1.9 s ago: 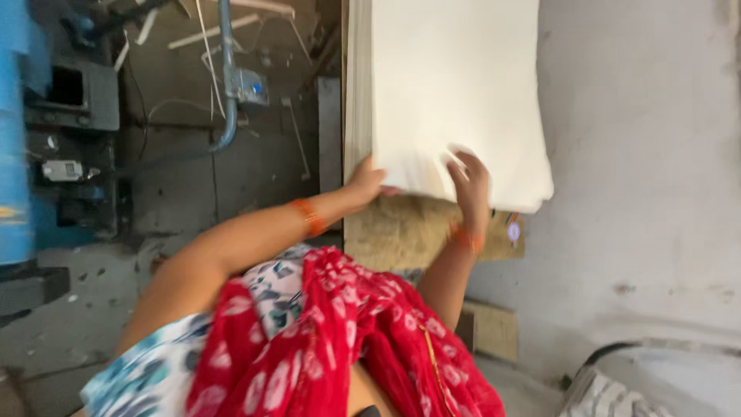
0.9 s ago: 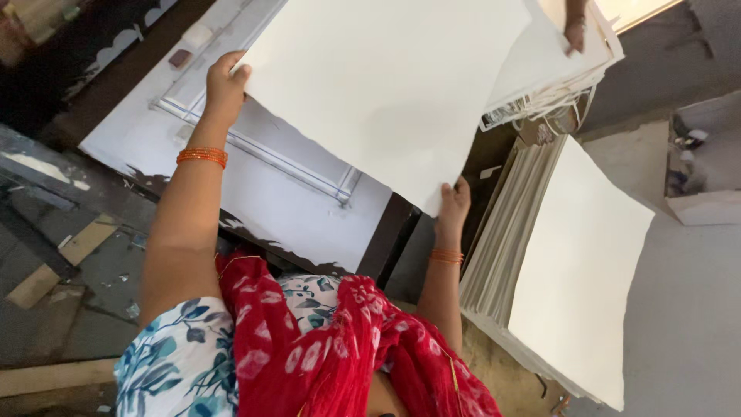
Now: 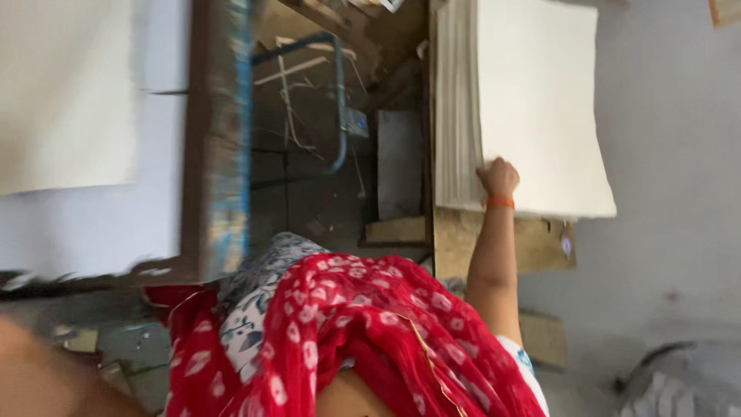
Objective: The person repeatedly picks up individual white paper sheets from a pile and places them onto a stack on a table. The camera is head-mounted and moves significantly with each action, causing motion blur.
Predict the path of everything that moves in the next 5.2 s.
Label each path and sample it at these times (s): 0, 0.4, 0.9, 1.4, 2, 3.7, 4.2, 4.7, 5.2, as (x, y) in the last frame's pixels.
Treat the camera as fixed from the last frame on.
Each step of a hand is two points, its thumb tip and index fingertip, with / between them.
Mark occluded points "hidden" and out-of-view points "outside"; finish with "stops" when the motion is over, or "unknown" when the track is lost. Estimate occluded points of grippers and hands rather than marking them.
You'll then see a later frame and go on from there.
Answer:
white paper sheet: (541, 107) (575, 157) (575, 158) (573, 141) (490, 107) hidden hidden hidden (136, 110)
white paper sheet: hidden hidden hidden hidden (594, 107) (564, 130) (562, 159) (549, 133) (480, 117)
right hand: (475, 167)/(491, 166) (495, 161)/(501, 161) (478, 166)/(491, 163) (493, 189)/(497, 177) (530, 229)/(537, 225) (498, 172)/(515, 168) (494, 172)/(502, 174) (478, 172)/(489, 171) (555, 235)/(556, 231)

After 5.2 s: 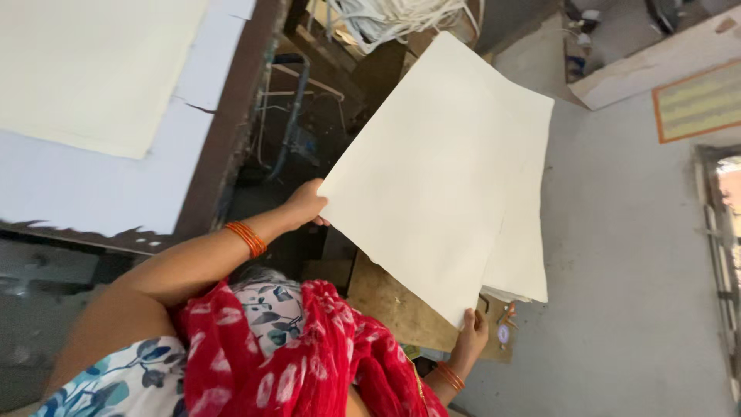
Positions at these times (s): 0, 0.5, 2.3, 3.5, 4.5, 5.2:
white paper sheet: (423, 174) (286, 20) hidden (77, 75) (77, 75) hidden
white paper sheet: (523, 203) (523, 203) (479, 212) (435, 160) outside hidden
white paper sheet: hidden hidden hidden hidden (433, 128) (475, 197)
left hand: (326, 197)/(337, 192) (101, 28)/(119, 6) (152, 101)/(149, 71) (340, 195)/(350, 187) outside unknown
right hand: (470, 302)/(473, 299) (381, 169)/(390, 153) (417, 209)/(431, 212) (464, 271)/(479, 272) (248, 97)/(250, 89) (418, 209)/(429, 207)

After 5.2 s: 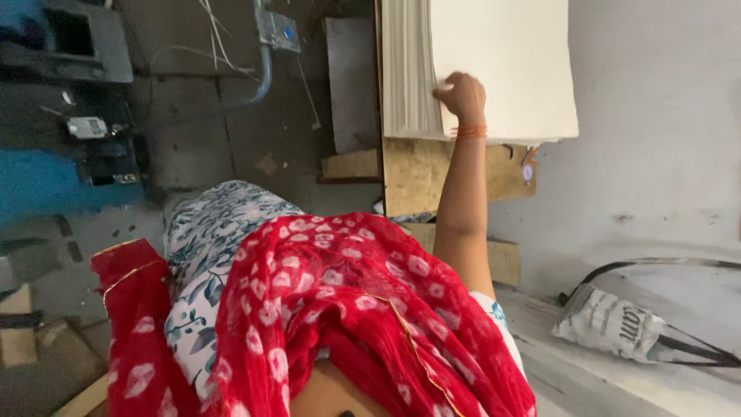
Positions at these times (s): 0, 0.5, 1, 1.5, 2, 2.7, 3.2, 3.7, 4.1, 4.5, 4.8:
white paper sheet: (505, 58) (518, 84) (506, 13) (361, 30) outside outside hidden hidden hidden hidden hidden
white paper sheet: hidden hidden hidden outside outside outside (509, 48) (503, 78) (503, 82) (494, 61) (469, 21)
right hand: (435, 93)/(447, 85) (438, 93)/(445, 93) (463, 94)/(464, 84) (474, 149)/(484, 128) outside (248, 32)/(242, 16) (436, 102)/(459, 92) (419, 100)/(438, 89) (419, 95)/(431, 87) (408, 87)/(425, 75) (514, 129)/(527, 122)

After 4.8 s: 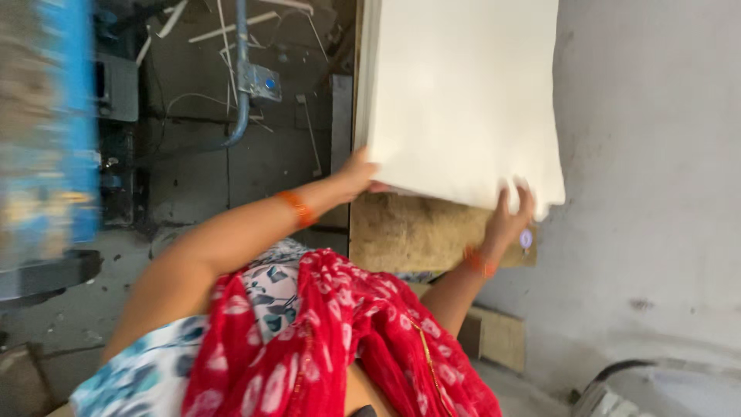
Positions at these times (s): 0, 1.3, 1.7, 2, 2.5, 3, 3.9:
white paper sheet: (463, 93) outside outside stops
white paper sheet: hidden (392, 54) (467, 57) (485, 113) (480, 126) (461, 103) (462, 92)
left hand: (377, 163)/(387, 151) outside unknown
right hand: (498, 187)/(511, 183) (230, 53)/(233, 47) (408, 124)/(434, 121) (423, 140)/(443, 135) (393, 133)/(421, 131) (382, 119)/(398, 120) (383, 119)/(399, 118)

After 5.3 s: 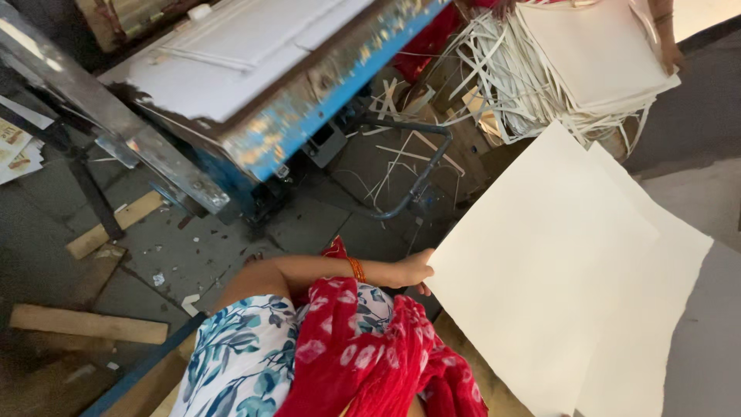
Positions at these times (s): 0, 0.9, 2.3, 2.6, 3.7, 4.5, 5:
white paper sheet: (538, 272) (593, 284) (376, 38) (371, 51) hidden hidden hidden
white paper sheet: (654, 295) (654, 295) (654, 295) (654, 295) (633, 384) (622, 366) (619, 359)
left hand: (432, 271)/(438, 259) (477, 240)/(498, 228) (249, 68)/(239, 63) (247, 78)/(240, 74) (492, 336)/(511, 325) (508, 323)/(513, 321) (516, 333)/(526, 326)
right hand: (586, 400)/(592, 402) (570, 416)/(585, 409) (402, 187)/(410, 173) (403, 186)/(418, 170) (559, 339)/(566, 350) (530, 318)/(546, 324) (538, 321)/(548, 325)

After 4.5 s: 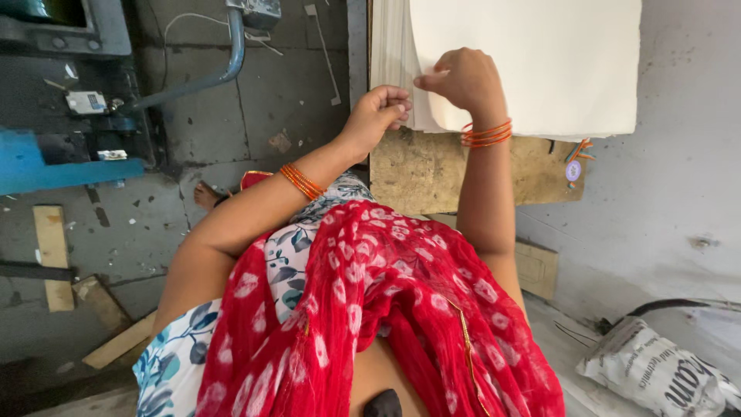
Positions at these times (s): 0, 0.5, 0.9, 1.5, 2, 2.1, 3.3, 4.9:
white paper sheet: (533, 58) (526, 51) (525, 58) (501, 35) (499, 33) (499, 32) (501, 24) outside
left hand: (400, 108)/(406, 99) (416, 109)/(424, 90) (427, 109)/(427, 92) (425, 104)/(425, 84) (423, 103)/(426, 84) (424, 103)/(426, 84) (431, 100)/(435, 83) outside
right hand: (416, 83)/(439, 73) (426, 79)/(441, 73) (421, 86)/(439, 79) (420, 78)/(435, 72) (420, 80)/(435, 73) (420, 80)/(436, 73) (444, 74)/(447, 69) (148, 78)/(144, 65)

